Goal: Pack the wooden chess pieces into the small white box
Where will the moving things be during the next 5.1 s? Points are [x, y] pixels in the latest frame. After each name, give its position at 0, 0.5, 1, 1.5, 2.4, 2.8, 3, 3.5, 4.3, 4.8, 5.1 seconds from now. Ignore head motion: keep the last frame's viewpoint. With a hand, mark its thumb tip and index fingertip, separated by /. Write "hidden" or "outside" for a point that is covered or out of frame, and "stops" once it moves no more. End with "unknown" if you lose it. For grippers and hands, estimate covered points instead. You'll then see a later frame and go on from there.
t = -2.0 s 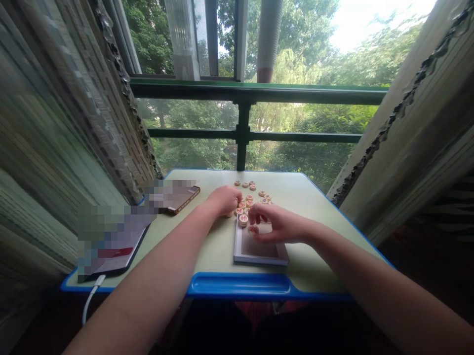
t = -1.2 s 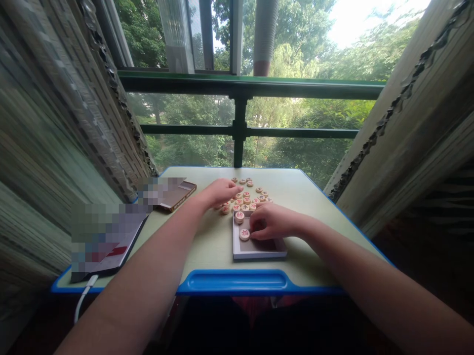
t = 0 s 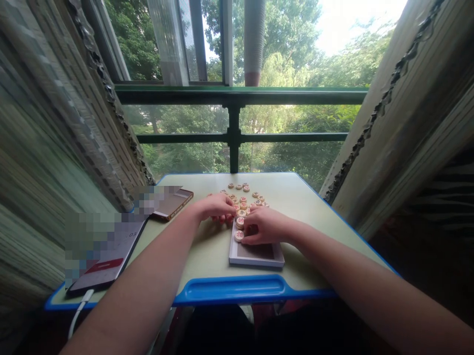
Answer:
left hand: [238, 216]/[233, 217] [235, 219]/[231, 219] [238, 218]/[233, 219] [237, 218]/[234, 218] [236, 217]/[234, 219] [236, 218]/[235, 220] [236, 219]/[235, 220] [238, 219]/[237, 219] [233, 203]/[234, 202] stops
right hand: [243, 240]/[251, 235] [244, 240]/[249, 238] [245, 238]/[249, 235] [249, 228]/[251, 229] [248, 226]/[249, 229] [249, 226]/[248, 229] [248, 226]/[248, 228] [251, 221]/[253, 223] [255, 201]/[253, 205] [254, 208]/[251, 209] [256, 209]/[256, 209]

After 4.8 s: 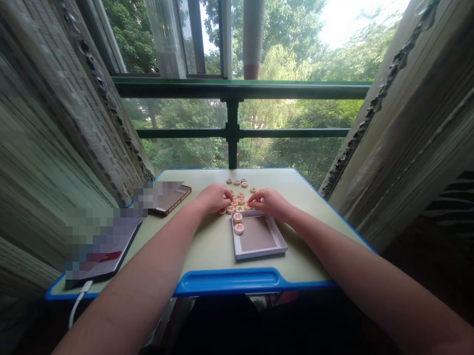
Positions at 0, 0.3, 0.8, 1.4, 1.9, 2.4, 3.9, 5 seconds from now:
left hand: [229, 201]/[233, 201] [232, 200]/[233, 201] [231, 202]/[230, 200] [230, 208]/[233, 206] [233, 206]/[233, 203] [231, 203]/[234, 203] [232, 209]/[234, 211] [237, 211]/[234, 214]

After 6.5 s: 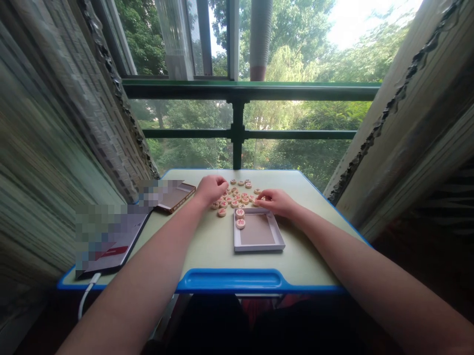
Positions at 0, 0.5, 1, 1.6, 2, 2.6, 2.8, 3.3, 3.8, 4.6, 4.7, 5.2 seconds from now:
round wooden chess piece with red character: hidden hidden hidden hidden hidden hidden hidden hidden hidden [221, 191] [223, 190] [232, 191]
left hand: [226, 184]/[228, 188] [216, 190]/[225, 184] [213, 194]/[217, 186] [211, 186]/[215, 179] [211, 195]/[219, 187] [219, 197]/[220, 198] [219, 198]/[218, 200] [220, 198]/[222, 199] [223, 198]/[224, 198] [219, 195]/[224, 187] [223, 194]/[227, 185] [236, 203]/[237, 182]
right hand: [255, 201]/[257, 203] [261, 195]/[262, 196] [266, 195]/[263, 196] [267, 192]/[265, 195] [264, 193]/[262, 196] [253, 210]/[253, 212] [252, 211]/[250, 213] [253, 209]/[252, 212] [269, 188]/[262, 191] [271, 186]/[265, 188] [260, 194]/[255, 193] [247, 205]/[243, 197]

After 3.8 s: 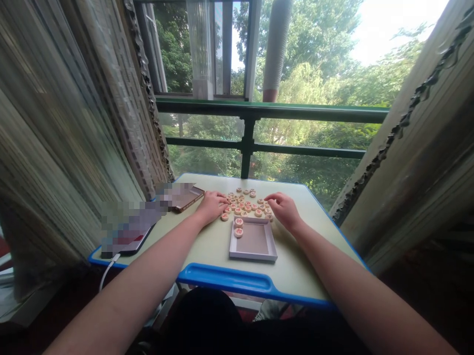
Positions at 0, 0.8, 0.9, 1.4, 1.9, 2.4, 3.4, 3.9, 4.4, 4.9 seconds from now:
round wooden chess piece with red character: hidden [227, 197] [228, 197] [236, 198] [240, 205] [243, 209] [241, 218] [239, 226] stops
left hand: [228, 204]/[229, 204] [224, 200]/[229, 194] [228, 200]/[232, 192] [238, 210]/[240, 190] [240, 212]/[244, 198] [245, 215]/[247, 201] [234, 210]/[236, 211] [231, 210]/[233, 214] stops
right hand: [270, 199]/[264, 201] [272, 197]/[266, 198] [260, 204]/[256, 202] [248, 212]/[245, 204] [247, 210]/[242, 207] [247, 208]/[245, 208] [245, 223]/[243, 218] [242, 233]/[238, 228] [243, 234]/[240, 226] [245, 234]/[245, 227]

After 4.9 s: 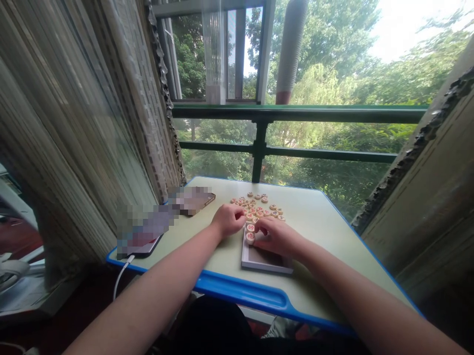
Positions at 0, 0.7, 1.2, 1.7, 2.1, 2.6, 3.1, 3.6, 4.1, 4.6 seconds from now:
left hand: [243, 216]/[243, 221] [242, 216]/[242, 221] [242, 216]/[243, 221] [243, 218]/[243, 224] [243, 218]/[243, 224] [243, 218]/[243, 224] [243, 219]/[243, 225] [229, 202]/[235, 203] [234, 212]/[241, 212] [229, 211]/[237, 209]
right hand: [257, 243]/[257, 234] [253, 241]/[253, 235] [253, 244]/[254, 231] [252, 242]/[256, 230] [253, 242]/[259, 232] [254, 243]/[256, 233] [253, 242]/[258, 233] [270, 224]/[267, 224] [267, 226]/[265, 230] [266, 225]/[265, 229]

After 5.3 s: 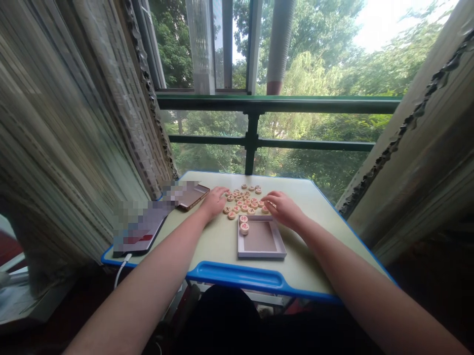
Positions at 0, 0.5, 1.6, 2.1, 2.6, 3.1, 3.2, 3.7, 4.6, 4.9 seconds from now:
left hand: [225, 198]/[230, 191] [231, 199]/[236, 196] [233, 198]/[237, 197] [236, 202]/[242, 202] stops

